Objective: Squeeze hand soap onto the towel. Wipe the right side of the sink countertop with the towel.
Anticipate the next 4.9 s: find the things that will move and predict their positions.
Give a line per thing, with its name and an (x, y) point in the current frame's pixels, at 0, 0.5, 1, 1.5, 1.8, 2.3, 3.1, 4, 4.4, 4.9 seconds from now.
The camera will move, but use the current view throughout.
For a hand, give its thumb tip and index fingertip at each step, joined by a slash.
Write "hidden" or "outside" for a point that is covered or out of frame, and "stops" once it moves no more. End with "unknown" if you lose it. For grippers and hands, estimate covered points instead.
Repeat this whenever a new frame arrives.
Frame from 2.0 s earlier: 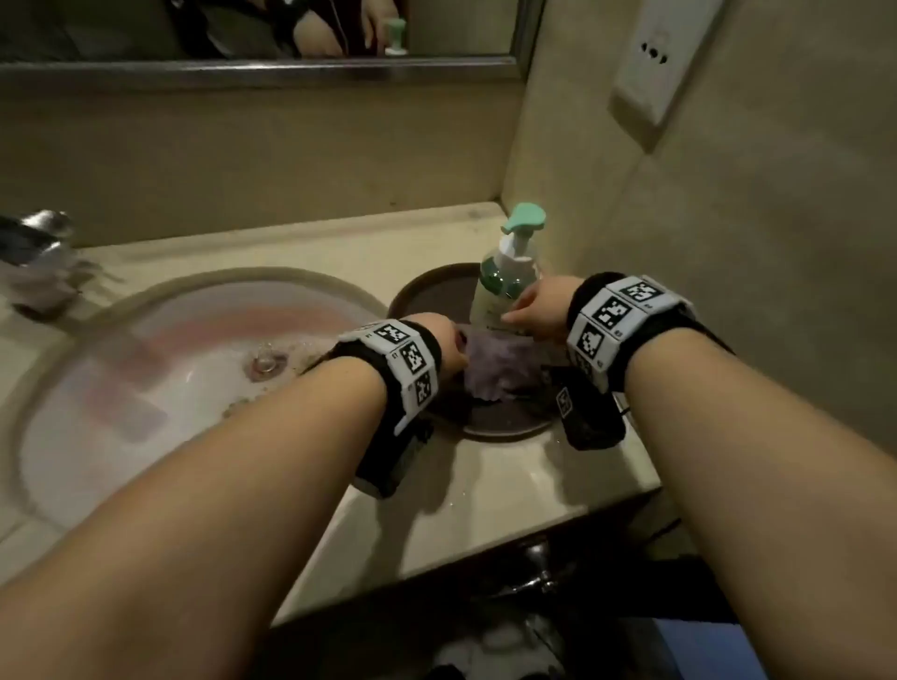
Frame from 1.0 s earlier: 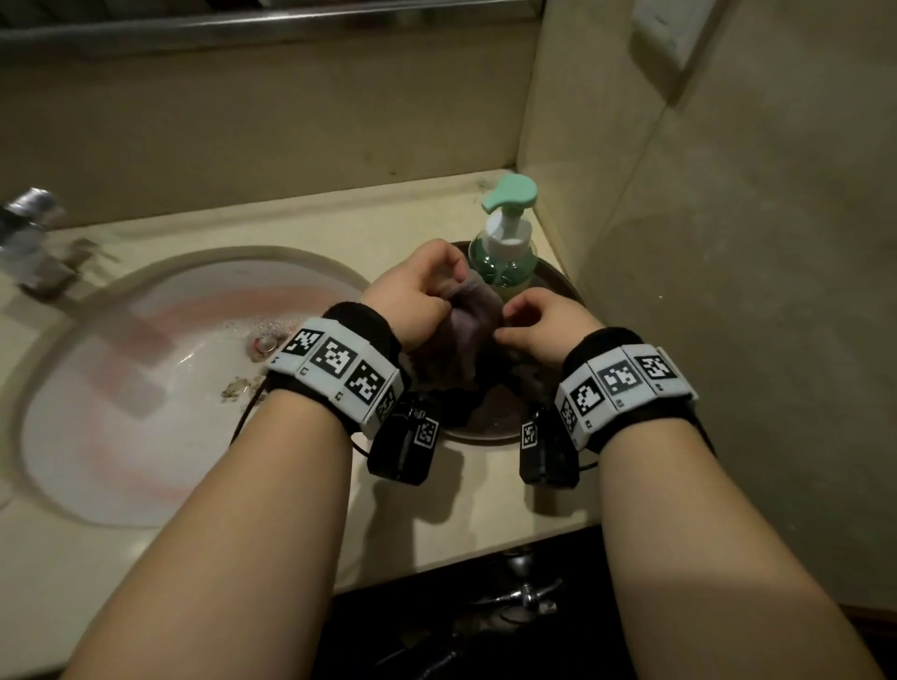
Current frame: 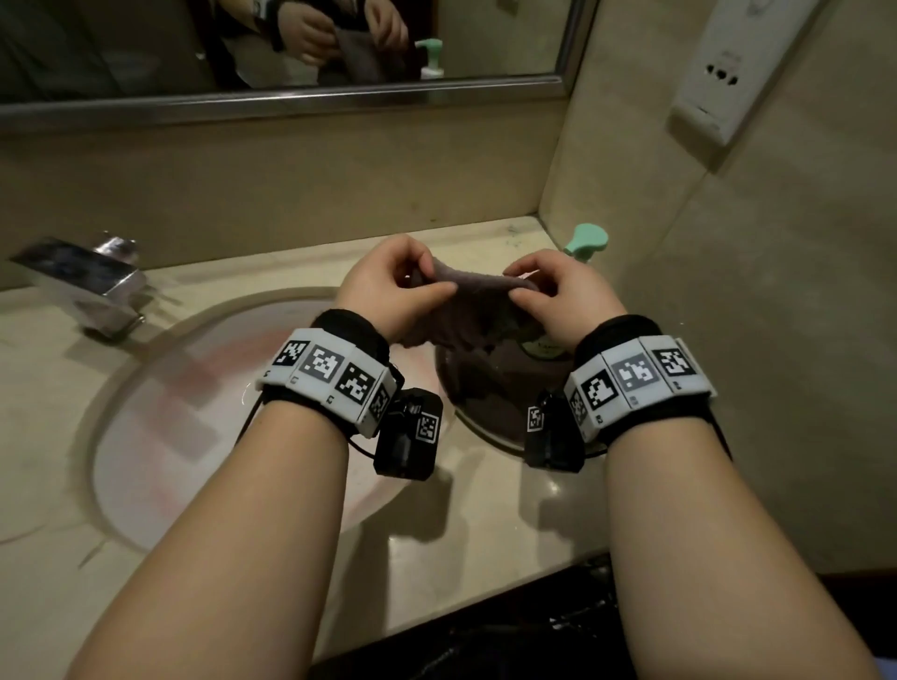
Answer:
purple-gray towel: (476, 308) (452, 276) (476, 279) (476, 267) (475, 285) (538, 269) (538, 270) (456, 247) (423, 265) (409, 277)
left hand: (451, 280)/(432, 272) (457, 251)/(465, 203) (453, 253)/(466, 192) (476, 265)/(467, 235) (462, 254)/(463, 253) (534, 237)/(536, 245) (524, 223)/(555, 256) (390, 184)/(470, 205) (360, 203)/(443, 229) (374, 217)/(453, 235)
right hand: (508, 288)/(500, 274) (489, 278)/(482, 264) (514, 250)/(499, 246) (496, 227)/(479, 224) (557, 161)/(538, 166) (582, 214)/(574, 231) (584, 228)/(582, 236) (498, 163)/(490, 213) (454, 203)/(467, 216) (397, 252)/(410, 242)

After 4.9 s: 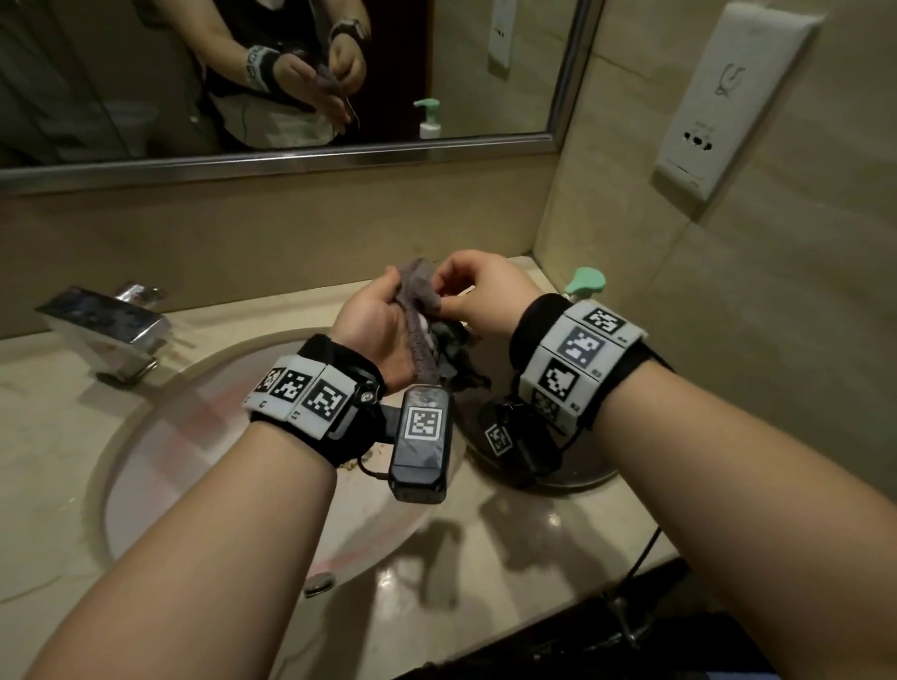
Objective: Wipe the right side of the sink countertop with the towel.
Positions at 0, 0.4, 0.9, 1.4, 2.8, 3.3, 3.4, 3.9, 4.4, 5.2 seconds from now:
purple-gray towel: (432, 322) (423, 283) (437, 278) (417, 296) (442, 199) (498, 212) (500, 215) (505, 278) (498, 279) (509, 279)
left hand: (398, 268)/(472, 283) (381, 239)/(449, 242) (413, 251)/(460, 257) (386, 250)/(444, 251) (421, 175)/(425, 173) (484, 195)/(486, 191) (487, 200)/(490, 196) (481, 266)/(481, 266) (475, 315)/(451, 272) (476, 316)/(449, 271)
right hand: (420, 300)/(435, 292) (441, 276)/(436, 265) (436, 227)/(435, 214) (429, 307)/(423, 296) (488, 179)/(481, 185) (542, 195)/(533, 200) (542, 203)/(533, 207) (530, 264)/(530, 265) (497, 291)/(490, 271) (508, 299)/(506, 274)

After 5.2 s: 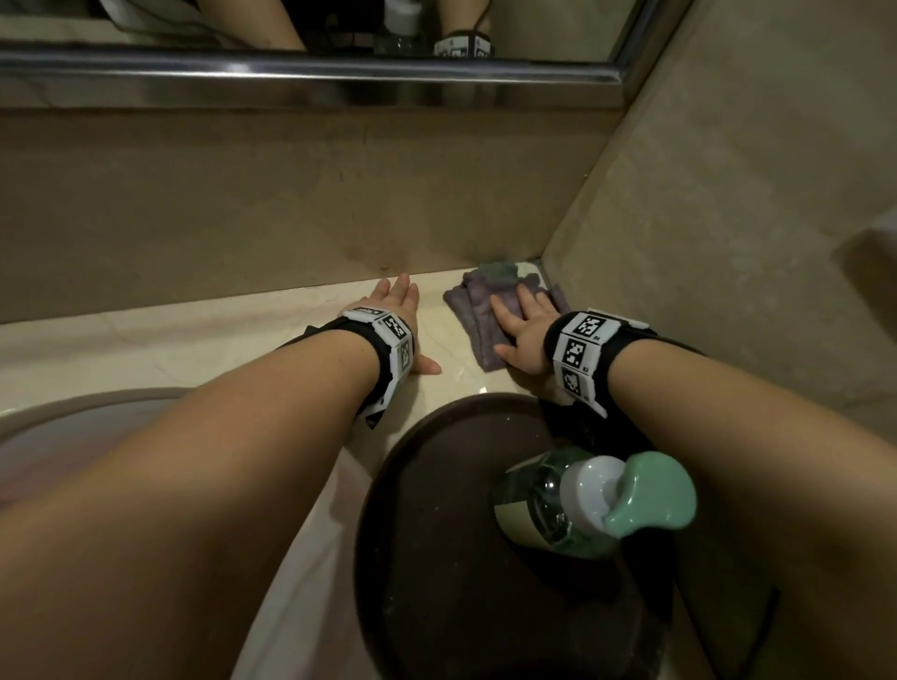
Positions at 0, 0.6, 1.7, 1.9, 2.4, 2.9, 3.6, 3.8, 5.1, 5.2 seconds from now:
purple-gray towel: (498, 308) (498, 297) (471, 296) (500, 286) (505, 309) (511, 325) (498, 291) (465, 306) (505, 310) (512, 324)
right hand: (493, 345)/(495, 295) (488, 324)/(503, 275) (466, 325)/(459, 279) (486, 314)/(495, 272) (499, 344)/(506, 292) (504, 363)/(511, 307) (484, 323)/(492, 269) (453, 344)/(448, 287) (501, 348)/(506, 293) (508, 365)/(512, 309)

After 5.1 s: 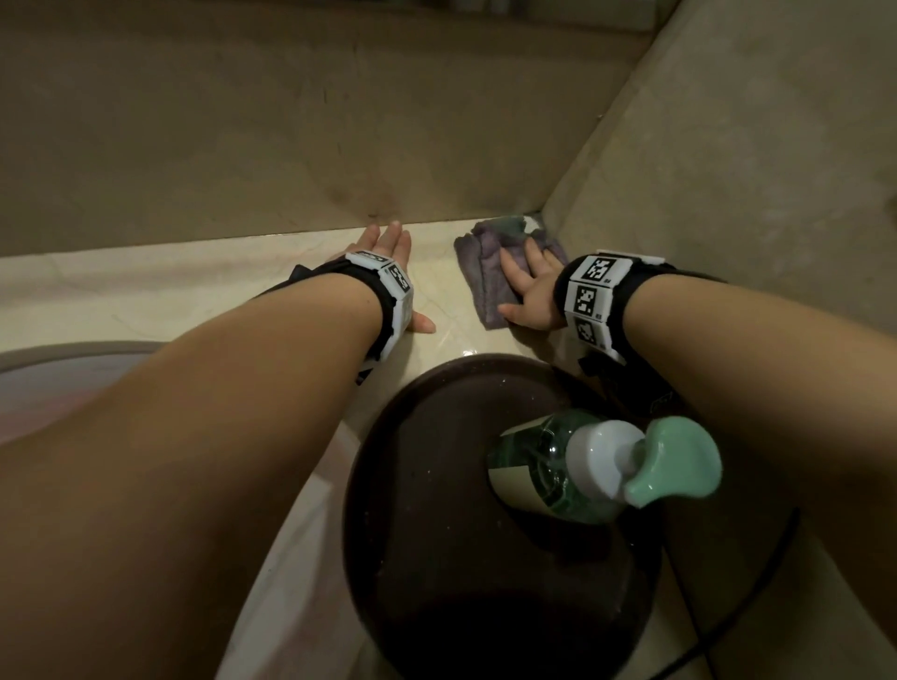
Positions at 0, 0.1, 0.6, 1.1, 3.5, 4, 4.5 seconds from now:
purple-gray towel: (502, 266) (509, 282) (501, 265) (483, 247) outside outside outside
right hand: (497, 307)/(503, 248) (504, 325)/(509, 266) (497, 297)/(509, 238) (477, 278)/(482, 219) outside outside outside

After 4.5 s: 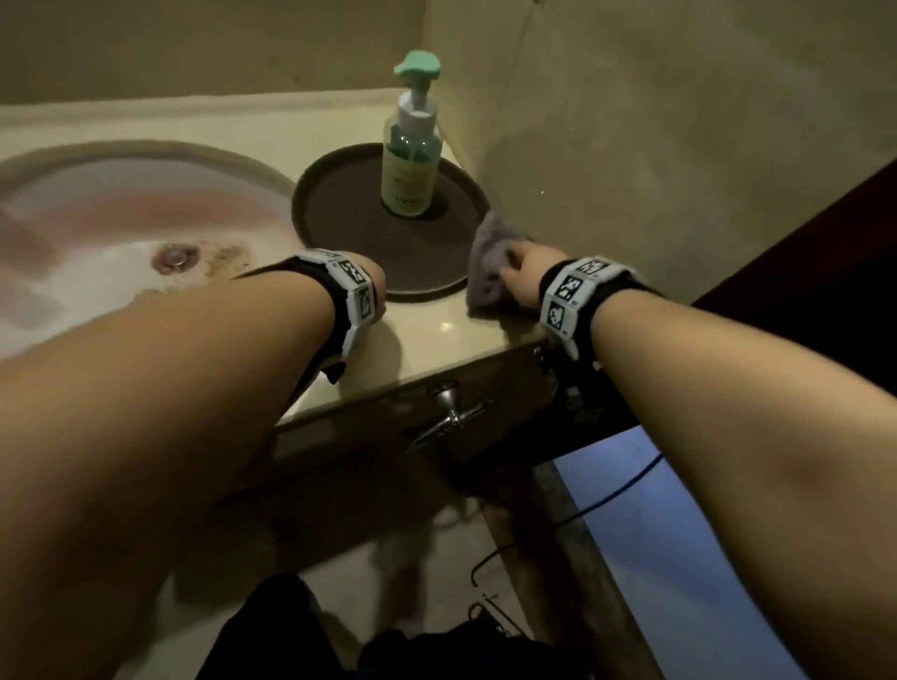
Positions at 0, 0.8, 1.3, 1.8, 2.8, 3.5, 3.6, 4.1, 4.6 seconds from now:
purple-gray towel: (493, 262) (499, 290) (497, 305) (494, 289) (497, 291) (500, 326) (498, 331) (495, 290) (492, 307)
left hand: (366, 318)/(349, 308) (449, 353)/(419, 294) (449, 356)/(423, 300) (447, 355)/(423, 299) (443, 365)/(426, 302) (440, 363)/(425, 303) (440, 362)/(424, 303) (422, 376)/(418, 306) (436, 365)/(424, 302)
right hand: (503, 269)/(506, 252) (502, 327)/(502, 289) (499, 320)/(501, 291) (485, 307)/(490, 275) (485, 308)/(490, 276) (484, 346)/(492, 308) (479, 350)/(488, 312) (482, 304)/(490, 274) (480, 327)/(488, 291)

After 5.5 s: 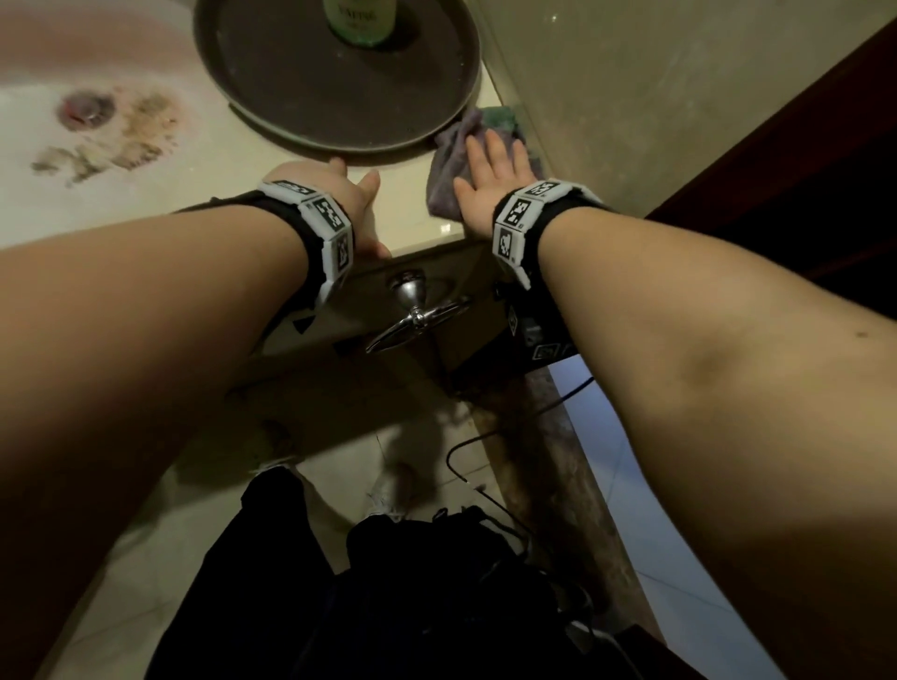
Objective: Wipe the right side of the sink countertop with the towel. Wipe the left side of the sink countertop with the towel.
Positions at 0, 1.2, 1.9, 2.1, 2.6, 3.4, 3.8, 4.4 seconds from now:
purple-gray towel: (476, 160) (476, 159) (468, 193) (448, 210) (476, 163) (425, 190) (188, 139) outside
left hand: (391, 250)/(378, 168) (389, 257)/(381, 168) (387, 256)/(380, 164) (390, 257)/(379, 166) (391, 256)/(380, 167) (331, 238)/(324, 205) (18, 188)/(28, 145) outside
right hand: (460, 181)/(473, 138) (456, 181)/(471, 139) (440, 214)/(454, 169) (417, 231)/(428, 180) (459, 183)/(474, 142) (436, 181)/(435, 169) (213, 99)/(195, 113) outside

